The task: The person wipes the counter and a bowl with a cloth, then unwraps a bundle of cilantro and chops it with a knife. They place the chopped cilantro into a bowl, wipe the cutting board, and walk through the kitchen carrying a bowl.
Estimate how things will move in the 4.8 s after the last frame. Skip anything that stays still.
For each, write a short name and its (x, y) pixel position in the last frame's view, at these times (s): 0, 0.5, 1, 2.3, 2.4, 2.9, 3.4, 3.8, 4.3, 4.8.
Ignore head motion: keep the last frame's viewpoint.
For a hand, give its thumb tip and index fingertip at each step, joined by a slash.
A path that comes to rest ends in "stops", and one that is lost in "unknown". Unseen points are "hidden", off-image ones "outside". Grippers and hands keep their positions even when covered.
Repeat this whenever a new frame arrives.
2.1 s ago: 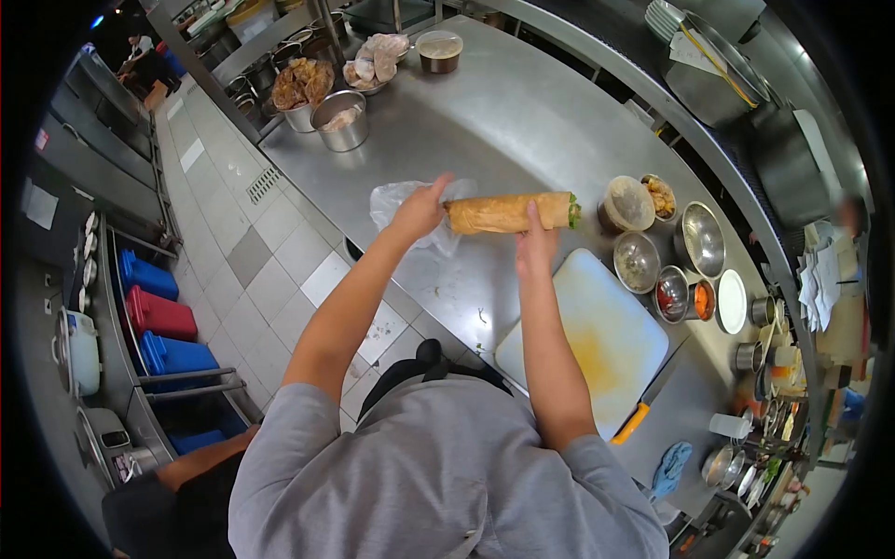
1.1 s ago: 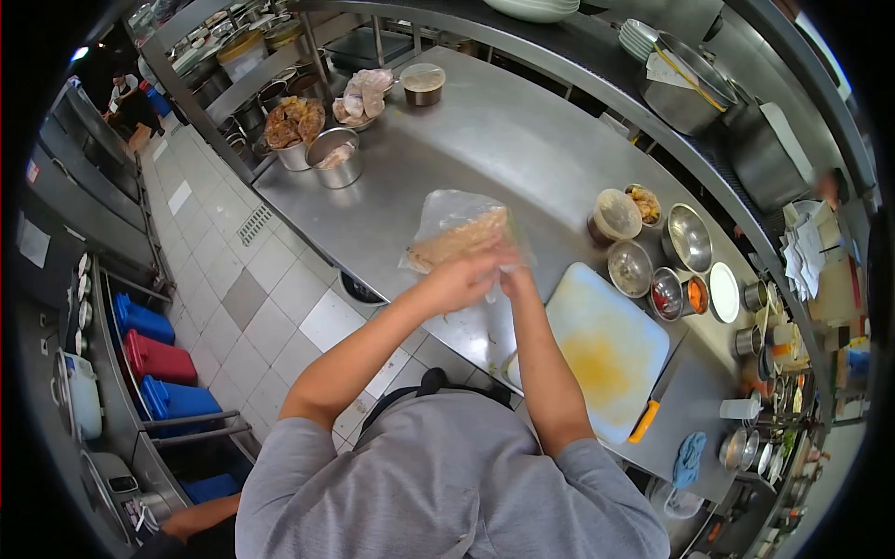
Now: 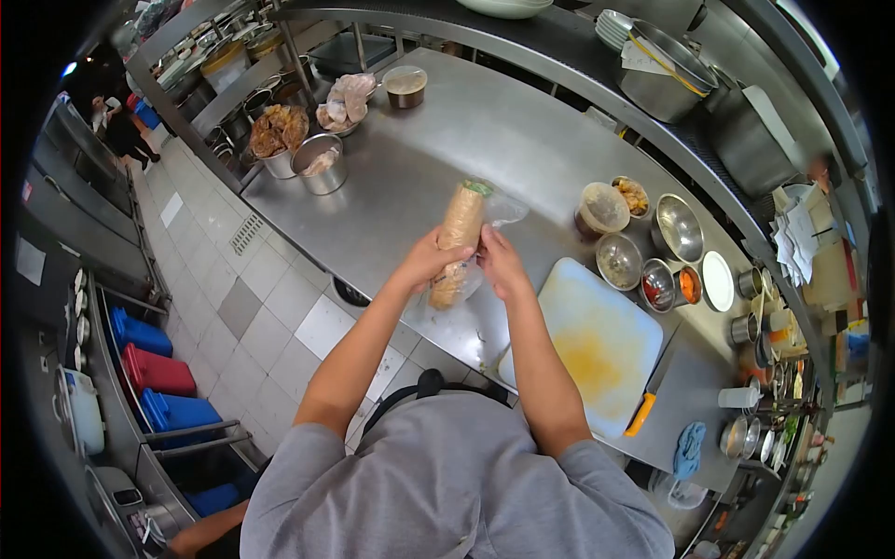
baguette sandwich: (457, 243) (425, 231) (370, 276) (425, 247) (434, 255) (413, 336) (385, 379) (380, 372) (320, 351) (365, 352)
clear plastic bag: (464, 243) (432, 230) (375, 270) (428, 242) (436, 249) (415, 328) (385, 374) (382, 368) (322, 346) (367, 354)
thin green rubber band: (422, 305) (420, 306) (419, 307) hidden hidden hidden hidden (412, 447) (353, 418) (393, 396)
left hand: (469, 249)/(464, 231) (418, 221)/(424, 212) (359, 262)/(373, 266) (421, 246)/(419, 227) (438, 264)/(424, 238) (415, 354)/(403, 324) (394, 405)/(373, 382) (357, 384)/(365, 367) (287, 362)/(297, 346) (356, 354)/(348, 336)
right hand: (480, 228)/(474, 223) (441, 225)/(448, 223) (423, 295)/(423, 289) (503, 310)/(499, 301) (496, 300)/(491, 293) (511, 392)/(504, 336) (446, 496)/(428, 456) (419, 489)/(421, 479) (357, 486)/(351, 472) (398, 443)/(396, 393)

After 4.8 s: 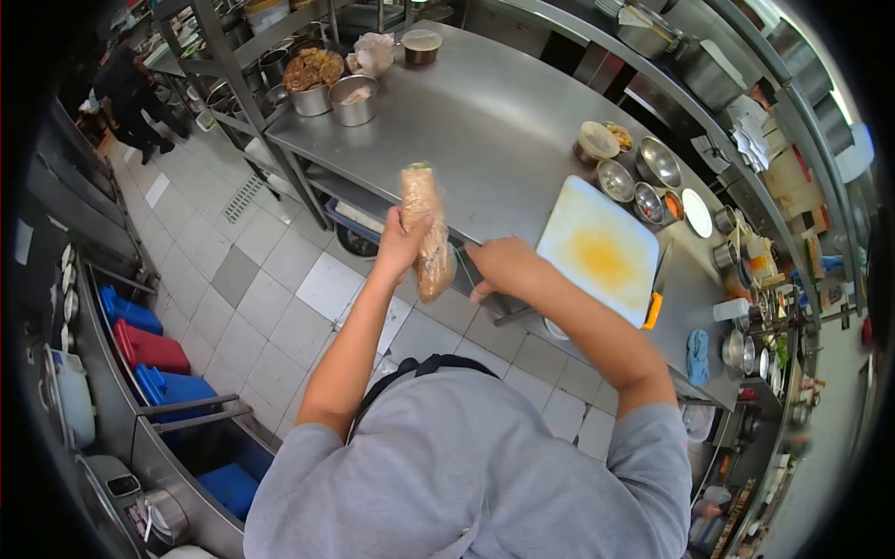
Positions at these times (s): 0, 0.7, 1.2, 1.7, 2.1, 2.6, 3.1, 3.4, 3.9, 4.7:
baguette sandwich: (425, 232) (420, 285) (427, 220) (445, 164) (442, 169) (442, 169) (442, 169) (442, 169) (442, 169) (472, 191)
clear plastic bag: (427, 233) (424, 280) (431, 219) (443, 158) (439, 164) (439, 164) (439, 164) (439, 164) (439, 164) (474, 191)
blue cloth: (696, 356) (696, 356) (696, 356) (695, 356) (661, 237) (518, 226) (502, 193) (449, 225) (488, 258) (684, 336)
left hand: (428, 218)/(415, 210) (414, 264)/(432, 267) (435, 204)/(437, 203) (456, 172)/(445, 145) (402, 270)/(386, 261) (362, 439)/(360, 438) (335, 443)/(332, 438) (324, 388)/(323, 380) (389, 195)/(385, 182) (482, 200)/(467, 200)
right hand: (475, 299)/(470, 248) (461, 282)/(457, 258) (647, 312)/(656, 307) (689, 340)/(701, 350) (671, 245)/(674, 234) (528, 229)/(526, 221) (514, 189)/(515, 175) (450, 233)/(445, 219) (510, 274)/(504, 265) (735, 340)/(734, 338)

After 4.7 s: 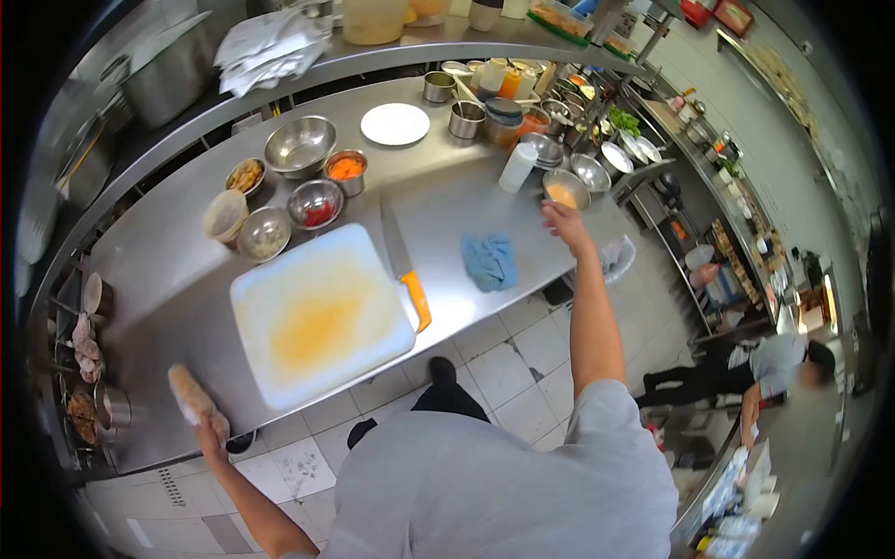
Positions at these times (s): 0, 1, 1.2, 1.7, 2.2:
baguette sandwich: (197, 402) (257, 478) (249, 480) (284, 544) outside
clear plastic bag: (196, 404) (258, 478) (250, 482) (286, 546) outside
small empty steel bowl: (589, 173) (567, 134) (555, 119) (272, 495) outside
left hand: (203, 408)/(205, 407) (259, 471)/(265, 466) (258, 484)/(260, 474) (300, 556)/(298, 539) outside
right hand: (542, 211)/(542, 204) (578, 137)/(573, 136) (582, 125)/(570, 124) (302, 485)/(294, 481) outside

